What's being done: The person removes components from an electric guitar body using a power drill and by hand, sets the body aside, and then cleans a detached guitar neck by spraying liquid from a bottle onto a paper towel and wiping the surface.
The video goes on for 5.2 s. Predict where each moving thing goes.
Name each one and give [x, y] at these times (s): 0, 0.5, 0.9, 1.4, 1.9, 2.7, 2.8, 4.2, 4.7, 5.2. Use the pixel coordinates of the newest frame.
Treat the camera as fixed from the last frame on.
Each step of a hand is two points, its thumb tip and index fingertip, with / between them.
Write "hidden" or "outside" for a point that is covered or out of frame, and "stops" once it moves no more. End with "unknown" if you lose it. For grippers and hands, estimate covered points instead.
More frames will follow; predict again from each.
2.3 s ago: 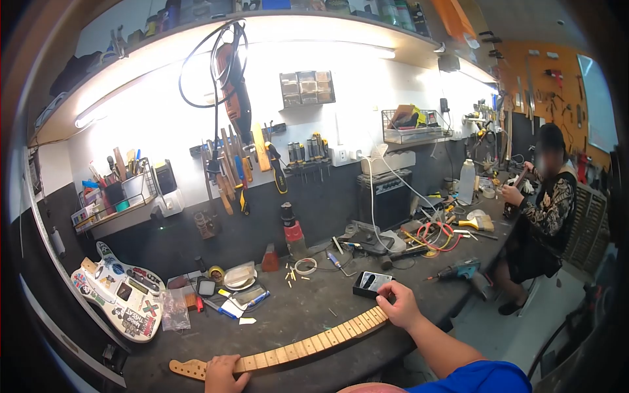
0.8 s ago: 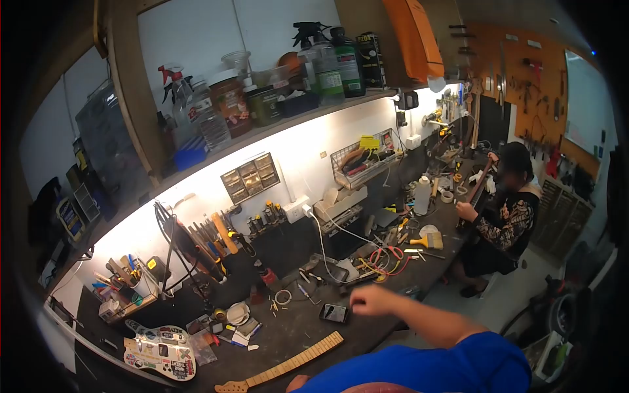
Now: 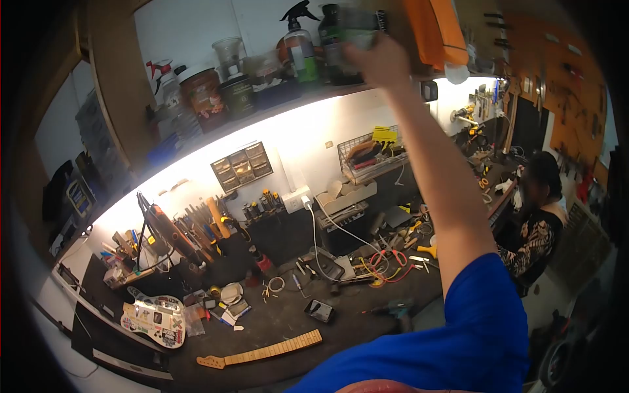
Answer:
spray bottle with green liquid and purple label: [300, 51] [300, 51] [300, 51] [310, 140] [325, 271] [283, 371] [286, 373] [283, 386] [270, 379] [241, 376]
clear spray bottle with green label: [360, 29] [368, 41] [371, 55] [371, 55] [371, 55] [371, 55] [371, 55] [371, 55] hidden hidden
white paper towel: [457, 73] [457, 73] [457, 73] hidden hidden [458, 73] [462, 82] [438, 127] [467, 79] [432, 200]
left hand: [304, 373]/[301, 372] [305, 374]/[303, 374] [293, 383]/[293, 385] outside [270, 350]/[262, 335] [277, 359]/[257, 343] [277, 361]/[258, 346] [270, 375]/[252, 365] [259, 366]/[244, 358] [225, 368]/[212, 365]
right hand: [348, 49]/[369, 45] [358, 63]/[386, 55] [336, 47]/[351, 33] [293, 86]/[292, 68] [291, 254]/[274, 231] [461, 78]/[459, 82] [454, 95]/[457, 98] [442, 142]/[445, 134] [478, 80]/[469, 69] [435, 202]/[436, 199]

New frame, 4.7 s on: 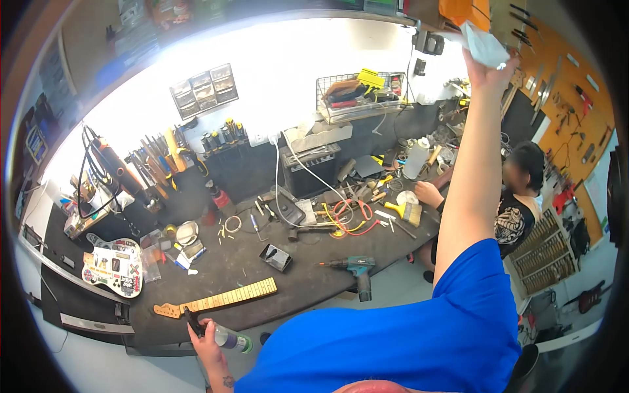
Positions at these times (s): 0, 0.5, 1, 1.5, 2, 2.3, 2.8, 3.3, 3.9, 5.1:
spray bottle with green liquid and purple label: [222, 336] [194, 330] [165, 329] [163, 328] [163, 328] [163, 328] [163, 328] [163, 328] [163, 328] [219, 329]
white paper towel: [484, 46] [402, 164] [287, 261] [222, 297] [240, 291] [254, 282] [251, 281] [225, 300] [206, 303] [232, 271]
left hand: [210, 323]/[194, 312] [176, 324]/[164, 320] [154, 319]/[142, 326] [219, 299]/[236, 287] [220, 296]/[221, 292] [238, 300]/[245, 285] [241, 296]/[242, 293] [228, 301]/[225, 292] [214, 309]/[210, 300] [220, 322]/[221, 316]
right hand: [496, 51]/[487, 37] [414, 160]/[414, 158] [312, 244]/[310, 240] [241, 278]/[238, 276] [260, 253]/[243, 265] [272, 254]/[258, 260] [267, 258]/[263, 254] [242, 291]/[236, 282] [219, 295]/[221, 292] [261, 263]/[258, 257]

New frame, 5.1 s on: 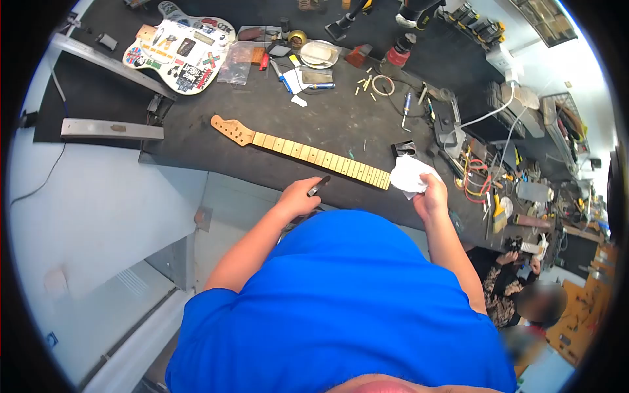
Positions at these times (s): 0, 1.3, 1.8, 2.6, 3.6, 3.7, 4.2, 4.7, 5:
spray bottle with green liquid and purple label: [309, 201] [282, 213] [314, 224] [364, 207] [274, 201] [261, 197] [231, 186] [220, 180] [170, 131]
white paper towel: [410, 176] [416, 186] [421, 182] [433, 178] [426, 172] [422, 173] [398, 161] [352, 156] [340, 151]
left hand: [318, 197]/[320, 187] [288, 183]/[286, 176] [329, 197]/[328, 194] [378, 206]/[376, 199] [282, 175]/[274, 169] [269, 169]/[260, 159] [232, 154]/[230, 153] [217, 147]/[214, 144] [148, 114]/[140, 116]
right hand: [422, 175]/[417, 163] [429, 183]/[422, 172] [431, 180]/[425, 170] [443, 176]/[437, 165] [438, 171]/[432, 160] [433, 172]/[427, 161] [408, 160]/[401, 148] [365, 155]/[362, 141] [351, 149]/[349, 137]

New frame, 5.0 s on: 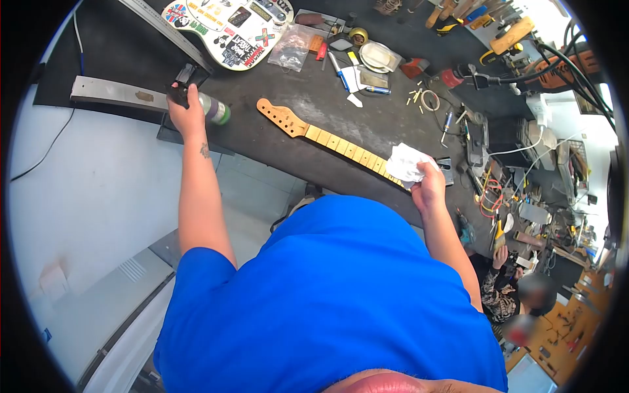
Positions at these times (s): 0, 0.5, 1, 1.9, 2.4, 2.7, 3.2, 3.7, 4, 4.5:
white paper towel: [408, 163] [329, 163] [304, 141] [274, 108] [289, 111] [293, 113] [267, 98] [278, 119] [309, 143] [295, 110]
left hand: [194, 84]/[180, 85] [306, 140]/[311, 138] [310, 138]/[314, 130] [270, 108]/[271, 108] [286, 115]/[285, 116] [288, 116]/[292, 115] [265, 102]/[267, 102] [281, 125]/[280, 126] [310, 148]/[310, 145] [295, 114]/[295, 117]
right hand: [420, 164]/[416, 152] [340, 151]/[340, 144] [320, 167]/[312, 139] [387, 212]/[389, 210] [391, 229]/[394, 228] [388, 222]/[390, 220] [390, 229]/[393, 228] [389, 226]/[391, 225] [394, 223]/[396, 222] [397, 225]/[398, 224]

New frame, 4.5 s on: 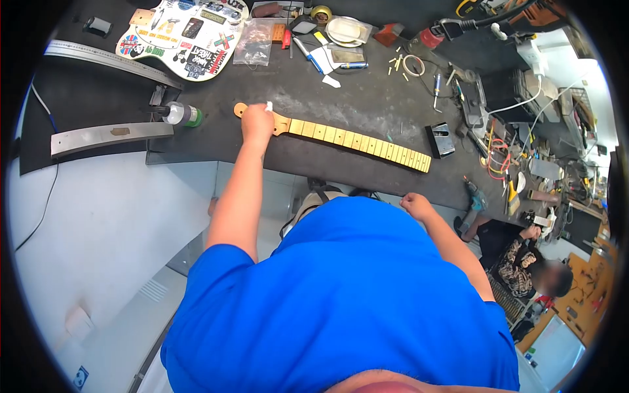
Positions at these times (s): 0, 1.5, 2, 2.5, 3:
white paper towel: [268, 106] [280, 104] [294, 112] [303, 129] [300, 116]
left hand: [268, 111]/[270, 113] [276, 122]/[281, 120] [290, 114]/[294, 112] [305, 136]/[303, 131] [301, 122]/[299, 122]

